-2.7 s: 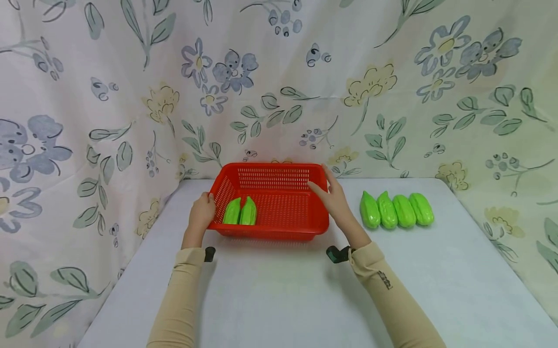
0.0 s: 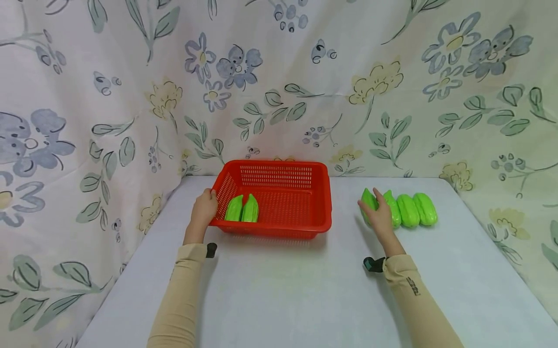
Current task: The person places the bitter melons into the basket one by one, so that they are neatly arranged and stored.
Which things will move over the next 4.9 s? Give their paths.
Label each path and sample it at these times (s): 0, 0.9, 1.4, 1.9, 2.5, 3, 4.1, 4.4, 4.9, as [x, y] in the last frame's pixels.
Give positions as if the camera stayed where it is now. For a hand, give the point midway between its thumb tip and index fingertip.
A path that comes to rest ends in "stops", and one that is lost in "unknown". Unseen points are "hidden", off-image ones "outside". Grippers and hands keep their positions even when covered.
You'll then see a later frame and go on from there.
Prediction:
green bitter melon: [369, 206] [367, 205] [366, 205] [367, 204] [365, 203] [366, 198] [358, 182] [356, 177] [347, 171]
right hand: [369, 195] [370, 197] [369, 197] [370, 198] [371, 201] [371, 195] [364, 176] [360, 171] [350, 166]

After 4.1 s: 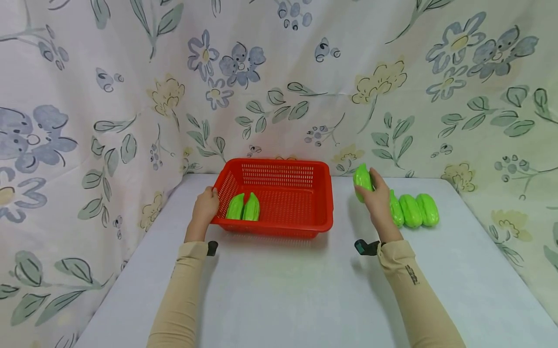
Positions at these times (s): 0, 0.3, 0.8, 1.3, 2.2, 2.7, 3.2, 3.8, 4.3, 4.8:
green bitter melon: [363, 182] [359, 176] [350, 170] [332, 168] [308, 168] [294, 171] [281, 173] [268, 178] [264, 188] [264, 198]
right hand: [367, 176] [363, 171] [352, 165] [334, 163] [308, 163] [293, 166] [280, 168] [266, 174] [263, 183] [260, 190]

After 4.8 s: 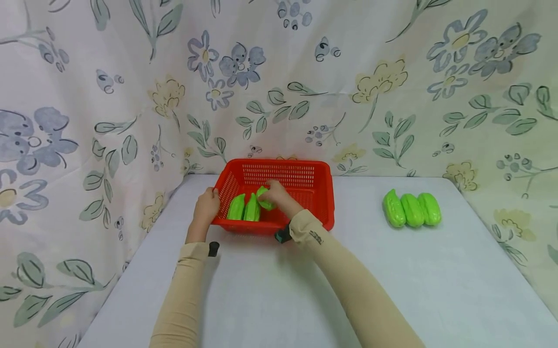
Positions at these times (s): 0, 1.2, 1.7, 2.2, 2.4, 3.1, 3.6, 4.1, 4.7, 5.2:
green bitter melon: [265, 198] [266, 209] stops
right hand: [260, 191] [257, 197] [256, 200] [258, 201] [259, 201] [264, 196] [269, 188] [274, 184] [289, 179] [307, 174]

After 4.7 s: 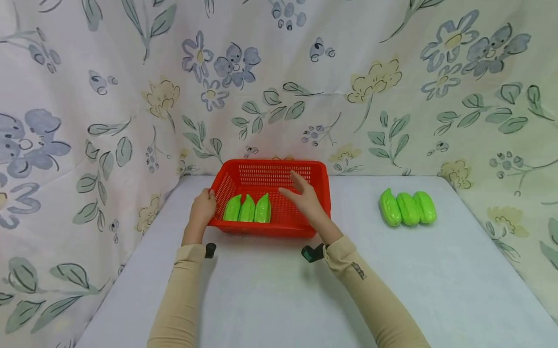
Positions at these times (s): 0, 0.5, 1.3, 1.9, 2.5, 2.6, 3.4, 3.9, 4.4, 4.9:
green bitter melon: [390, 208] [390, 208] [390, 208] [390, 208] [390, 208] [390, 208] [385, 207] [383, 206] [383, 204] [384, 198]
right hand: [285, 179] [303, 175] [341, 176] [367, 180] [392, 186] [393, 188] [391, 196] [386, 201] [388, 200] unknown

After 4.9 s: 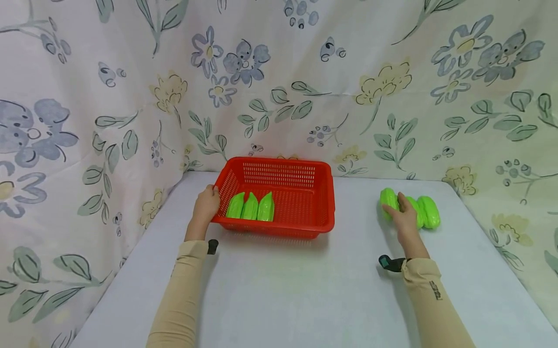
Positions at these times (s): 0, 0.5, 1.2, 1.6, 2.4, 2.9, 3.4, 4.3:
green bitter melon: [389, 201] [390, 195] [391, 181] [386, 175] [369, 159] [349, 155] [326, 156] [291, 178]

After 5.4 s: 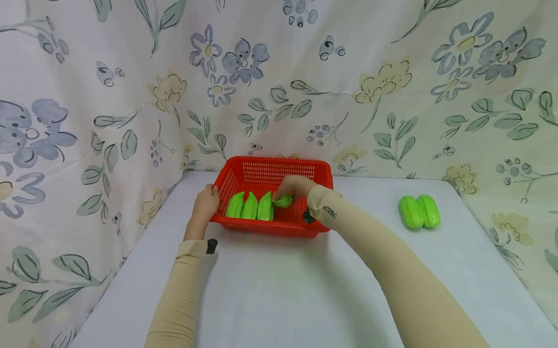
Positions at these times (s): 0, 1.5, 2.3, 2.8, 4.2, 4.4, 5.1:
right hand: [275, 200] [275, 204] [273, 200] [277, 191] [300, 173] [308, 172] [347, 173]

